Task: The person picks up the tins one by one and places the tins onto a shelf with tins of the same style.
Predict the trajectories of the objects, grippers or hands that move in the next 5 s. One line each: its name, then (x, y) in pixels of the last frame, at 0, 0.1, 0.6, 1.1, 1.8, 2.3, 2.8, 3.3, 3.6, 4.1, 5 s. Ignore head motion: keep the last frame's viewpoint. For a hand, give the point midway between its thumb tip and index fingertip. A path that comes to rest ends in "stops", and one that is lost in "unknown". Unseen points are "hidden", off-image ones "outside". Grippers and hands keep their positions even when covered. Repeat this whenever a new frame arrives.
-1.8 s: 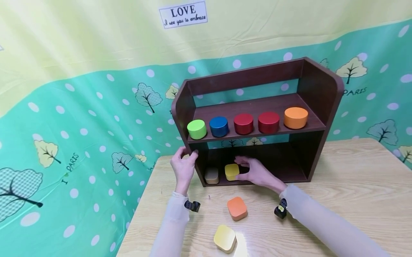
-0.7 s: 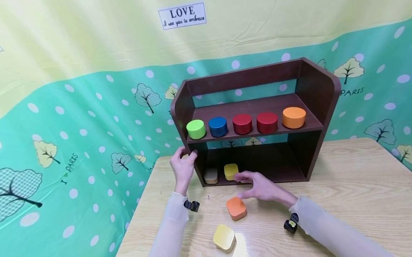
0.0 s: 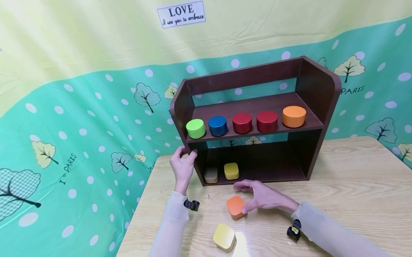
orange square tin: (236, 208) (236, 208) (236, 208) (236, 208) (236, 207) (240, 202) (247, 191) (252, 179) (254, 173) stops
right hand: (236, 200) (236, 201) (235, 206) (233, 209) (233, 209) (237, 204) (243, 193) (249, 180) (251, 173) (251, 171) (252, 170)

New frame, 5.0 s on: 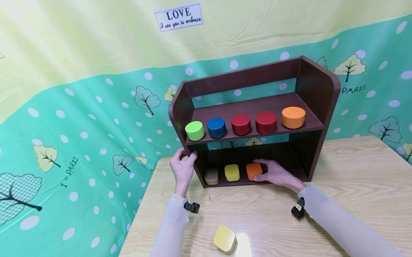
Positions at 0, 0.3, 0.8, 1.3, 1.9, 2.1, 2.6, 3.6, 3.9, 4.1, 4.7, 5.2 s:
yellow square tin: (225, 239) (225, 239) (225, 239) (225, 239) (225, 239) (225, 239) (225, 239) (225, 239) (225, 239) (224, 239) (224, 239) (232, 232)
right hand: (253, 171) (255, 170) (262, 173) (267, 184) (253, 208) (248, 217) (236, 233) (222, 243) (221, 243) (219, 245) (219, 246) (227, 236)

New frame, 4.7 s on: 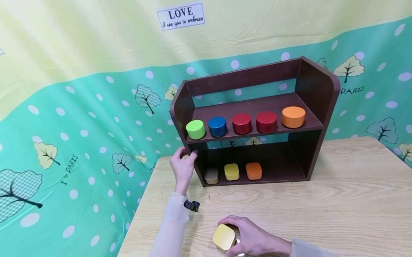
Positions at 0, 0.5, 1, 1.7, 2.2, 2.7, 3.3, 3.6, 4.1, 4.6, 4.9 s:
yellow square tin: (224, 238) (232, 231) (242, 216) (257, 198) (265, 189) (271, 181) (276, 174) stops
right hand: (219, 244) (227, 235) (238, 218) (253, 200) (261, 190) (268, 182) (273, 175) stops

